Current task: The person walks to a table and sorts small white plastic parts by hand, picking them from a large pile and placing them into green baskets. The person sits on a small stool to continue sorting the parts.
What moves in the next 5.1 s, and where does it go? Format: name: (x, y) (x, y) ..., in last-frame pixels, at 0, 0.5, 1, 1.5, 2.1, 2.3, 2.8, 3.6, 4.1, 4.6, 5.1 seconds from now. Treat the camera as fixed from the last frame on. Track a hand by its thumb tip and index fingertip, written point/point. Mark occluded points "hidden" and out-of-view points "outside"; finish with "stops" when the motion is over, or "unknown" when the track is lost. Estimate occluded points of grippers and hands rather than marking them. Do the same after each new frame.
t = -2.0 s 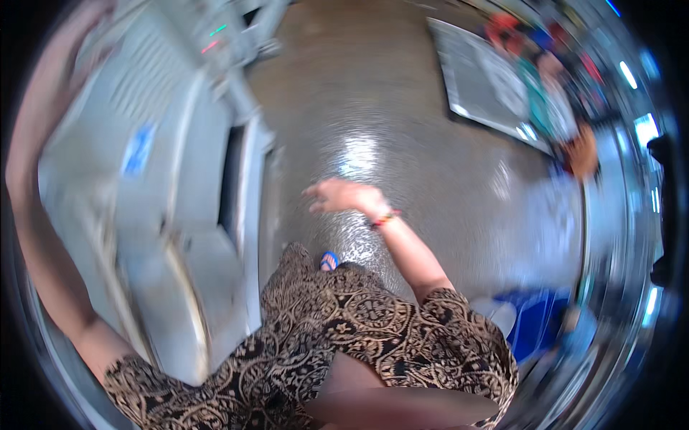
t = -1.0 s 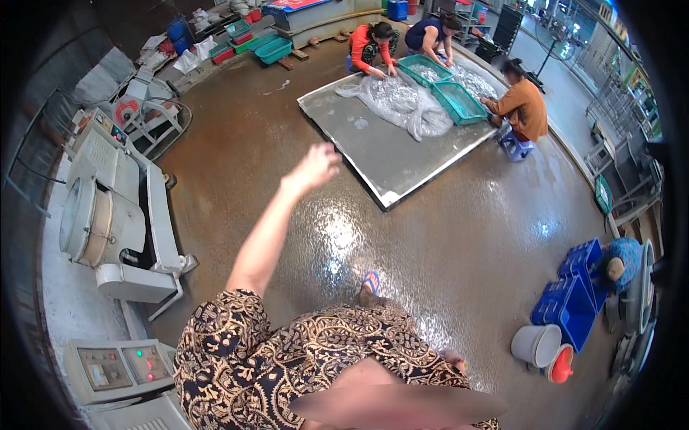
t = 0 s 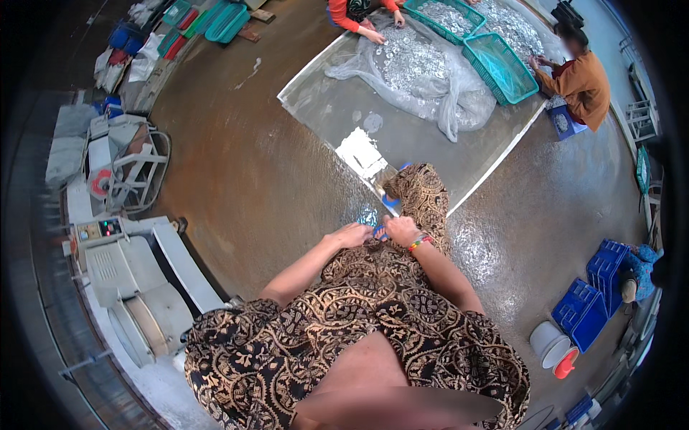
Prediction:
white mesh net: (418, 75) (418, 75) (418, 75) (418, 75) (418, 75) (412, 78) (421, 88) (434, 108) (416, 91) stops
small silver-white buckle: hidden hidden hidden hidden hidden hidden (331, 88) (331, 88) (326, 93) (381, 39) (403, 58)
left hand: (371, 236)/(368, 235) (352, 187)/(351, 191) (290, 156)/(291, 167) (362, 124)/(363, 118) (358, 101)/(365, 99) (356, 100)/(364, 98) (419, 100)/(426, 92) (383, 116)/(390, 116) (326, 97)/(327, 91) (382, 40)/(385, 38) (401, 56)/(405, 54)
right hand: (389, 230)/(391, 229) (407, 191)/(410, 196) (361, 207)/(363, 214) (408, 140)/(407, 135) (446, 91)/(442, 75) (486, 106)/(484, 96) (526, 121)/(529, 123) (527, 167)/(528, 166) (462, 104)/(463, 105) (383, 43)/(383, 40) (408, 59)/(406, 59)

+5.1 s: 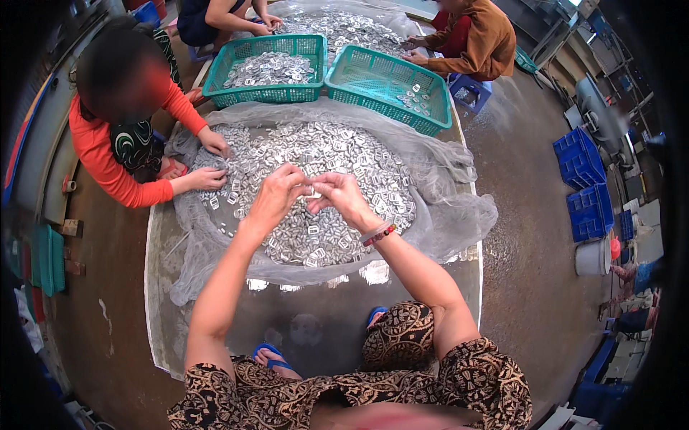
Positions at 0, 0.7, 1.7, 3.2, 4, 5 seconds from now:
small silver-white buckle: (312, 191) (309, 199) (315, 190) (320, 185) (355, 205) hidden
left hand: (305, 190)/(309, 180) (304, 195)/(304, 191) (317, 194)/(313, 188) (322, 193)/(320, 184) (287, 197)/(284, 186) (322, 218)/(322, 215)
right hand: (316, 184)/(310, 185) (315, 190)/(309, 190) (323, 187)/(322, 193) (329, 175)/(328, 181) (355, 195)/(354, 199) (370, 210)/(373, 208)

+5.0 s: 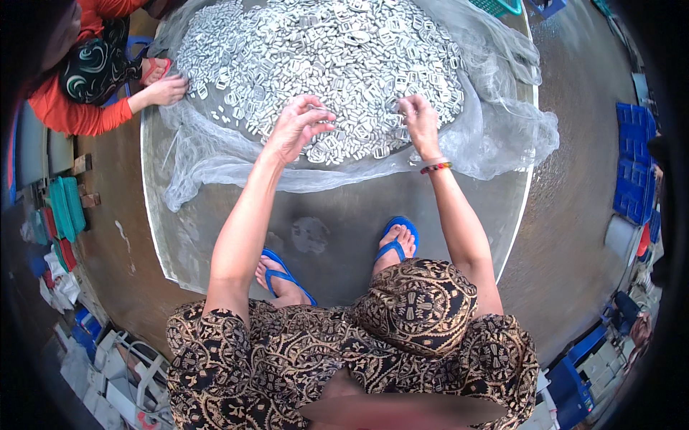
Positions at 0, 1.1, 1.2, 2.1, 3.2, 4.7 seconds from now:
white mesh net: (339, 86) (339, 86) (339, 86) (339, 86) (339, 86) (319, 117)
green plastic basket: (497, 6) (497, 6) (497, 6) (497, 6) (497, 6) outside
left hand: (324, 109)/(324, 104) (284, 95)/(297, 65) (281, 91)/(299, 54) unknown
right hand: (399, 102)/(404, 99) (336, 101)/(342, 50) (339, 94)/(347, 49) outside (486, 355)/(480, 331) (514, 39)/(504, 40)

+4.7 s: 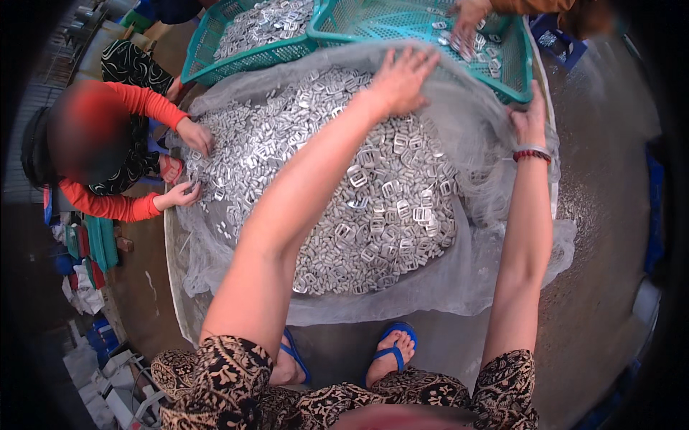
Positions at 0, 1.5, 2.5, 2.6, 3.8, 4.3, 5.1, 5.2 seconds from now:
white mesh net: (350, 188) (364, 183) (357, 201) stops
green plastic basket: (431, 32) (489, 147) (489, 147) (489, 147) (489, 147) (489, 147) (489, 147) hidden
handful of silver-white buckles: hidden hidden hidden hidden (381, 268) (398, 267) (414, 281) (408, 285)
left hand: (425, 98)/(434, 55) (347, 60)/(342, 56) (356, 157)/(356, 126) (357, 166)/(358, 135) (329, 273)/(336, 265) (351, 284)/(347, 276) (340, 255)/(337, 250) (331, 261)/(329, 258)
right hand: (529, 76)/(526, 85) (458, 55)/(468, 54) (422, 97)/(420, 78) (420, 110)/(420, 92) (382, 266)/(381, 248) (381, 270)/(392, 246) (416, 267)/(407, 267) (405, 269)/(401, 269)

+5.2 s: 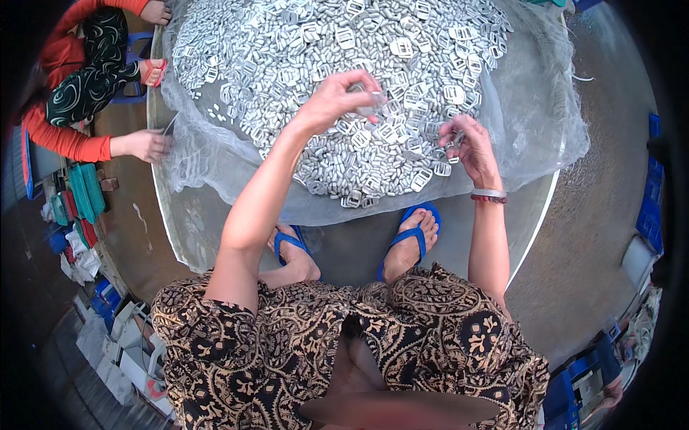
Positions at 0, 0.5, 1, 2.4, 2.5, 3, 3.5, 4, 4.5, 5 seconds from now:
handful of silver-white buckles: (456, 140) (455, 127) (454, 133) (428, 120) (438, 121) (481, 132) (458, 124) (484, 108) hidden hidden
left hand: (375, 96)/(371, 95) (390, 132)/(391, 119) (393, 104)/(392, 89) (395, 114)/(398, 99) (397, 103)/(399, 90) (401, 113)/(402, 106) (405, 78)/(403, 73) (450, 114)/(456, 102) (392, 88)/(393, 88) (408, 106)/(401, 107)
right hand: (454, 120)/(447, 123) (444, 114)/(443, 121) (443, 131)/(449, 130) (416, 126)/(417, 120) (426, 120)/(426, 115) (468, 118)/(465, 112) (456, 121)/(454, 108) (503, 87)/(486, 77) (475, 44)/(472, 35) (442, 118)/(434, 100)

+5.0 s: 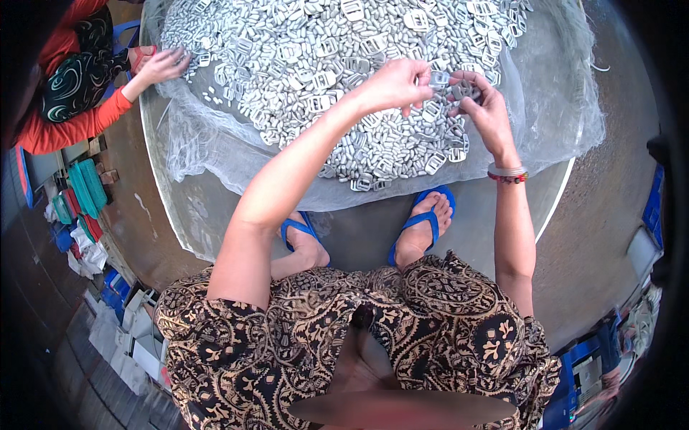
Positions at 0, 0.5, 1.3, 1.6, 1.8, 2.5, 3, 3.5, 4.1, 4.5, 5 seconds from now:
handful of silver-white buckles: (461, 92) (477, 114) (476, 126) (502, 142) (470, 156) (492, 147) (498, 148) (468, 134) (470, 91) (467, 90) (472, 93)
left hand: (426, 90)/(417, 91) (416, 98)/(415, 89) (432, 94)/(432, 85) (429, 96)/(426, 85) (428, 97)/(422, 90) (441, 144)/(438, 127) (433, 77)/(428, 76) (416, 86)/(411, 67) (442, 63)/(429, 70) (399, 98)/(399, 85) (443, 66)/(432, 69)
right hand: (463, 103)/(454, 83) (513, 93)/(473, 77) (467, 130)/(475, 128) (496, 135)/(482, 121) (456, 160)/(461, 145) (478, 141)/(483, 136) (494, 134)/(489, 118) (462, 131)/(470, 126) (457, 99)/(456, 77) (466, 82)/(466, 74) (464, 80)/(453, 65)

